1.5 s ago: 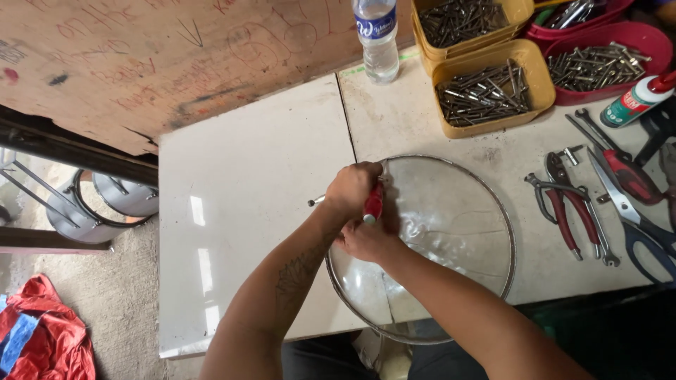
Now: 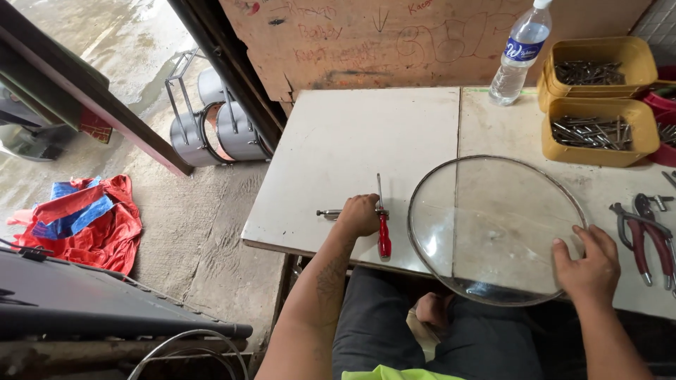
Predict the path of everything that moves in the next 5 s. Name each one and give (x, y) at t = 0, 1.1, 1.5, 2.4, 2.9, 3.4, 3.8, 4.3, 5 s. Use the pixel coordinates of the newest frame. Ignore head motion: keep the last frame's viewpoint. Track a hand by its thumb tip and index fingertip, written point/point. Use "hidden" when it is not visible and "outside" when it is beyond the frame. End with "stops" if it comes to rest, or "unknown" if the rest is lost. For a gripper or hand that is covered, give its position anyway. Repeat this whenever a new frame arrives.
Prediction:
clear round drumhead with metal rim: (499, 230) (491, 231) (490, 230) (491, 230) (495, 228) (496, 233) (489, 240) stops
red-handled screwdriver clamped in locking pliers: (381, 220) (378, 217) (380, 219) (381, 219) (378, 219) (410, 157) (456, 190) stops
left hand: (376, 217)/(375, 211) (381, 219)/(374, 207) (382, 219)/(376, 205) (381, 218)/(375, 205) (372, 223)/(371, 204) (432, 157)/(419, 148) (459, 183)/(458, 179) (465, 181)/(464, 180) (460, 180)/(460, 175)
right hand: (560, 241)/(576, 226) (590, 255)/(592, 233) (591, 253)/(592, 235) (588, 249)/(590, 234) (533, 227)/(535, 211) (429, 192)/(435, 173) (416, 196)/(430, 181) (413, 196)/(428, 187) (417, 192)/(431, 190)

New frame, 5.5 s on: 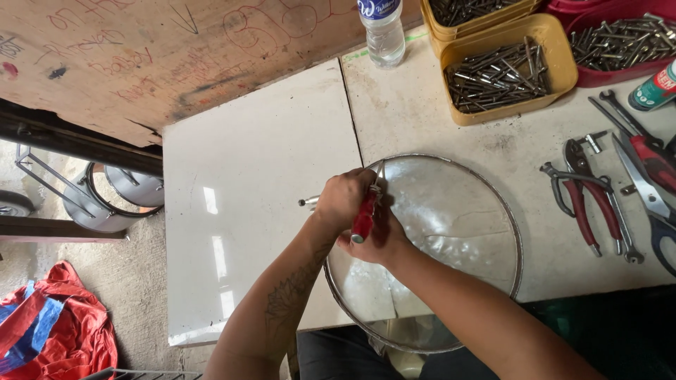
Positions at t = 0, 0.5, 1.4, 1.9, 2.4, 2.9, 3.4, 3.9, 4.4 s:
red-handled screwdriver clamped in locking pliers: (370, 203) (375, 211) (379, 209) (377, 201) (380, 212) (379, 202) (378, 198) (382, 211) (384, 204)
left hand: (375, 196)/(373, 188) (381, 200)/(377, 193) (386, 199)/(385, 192) (384, 196)/(378, 190) (384, 201)/(380, 191) (385, 196)/(379, 189) stops
right hand: (348, 212)/(352, 207) (367, 199)/(350, 202) (335, 228)/(346, 215) (336, 238)/(349, 218) (336, 238)/(349, 218) (340, 240)/(349, 221) (342, 241)/(349, 217) (340, 239)/(349, 218) (337, 239)/(345, 210)

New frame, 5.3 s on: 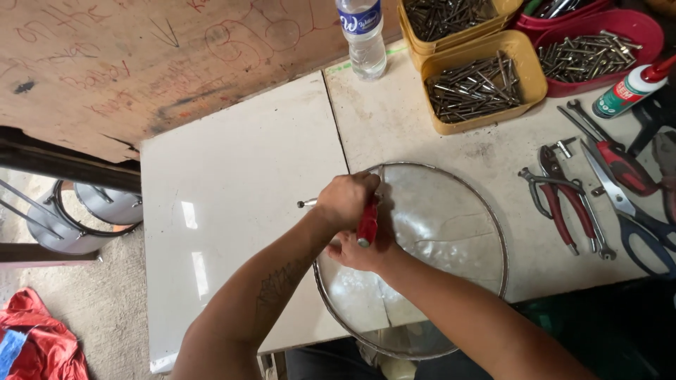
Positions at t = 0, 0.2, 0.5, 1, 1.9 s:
red-handled screwdriver clamped in locking pliers: (372, 208) (373, 219) (373, 219) (371, 216) (281, 250)
left hand: (375, 205)/(370, 193) (377, 208)/(374, 197) (376, 208)/(375, 197) (377, 206)/(373, 196) (305, 250)/(289, 232)
right hand: (321, 248)/(337, 230) (323, 248)/(332, 222) (327, 248)/(332, 225) (328, 248)/(332, 224) (331, 276)/(314, 246)

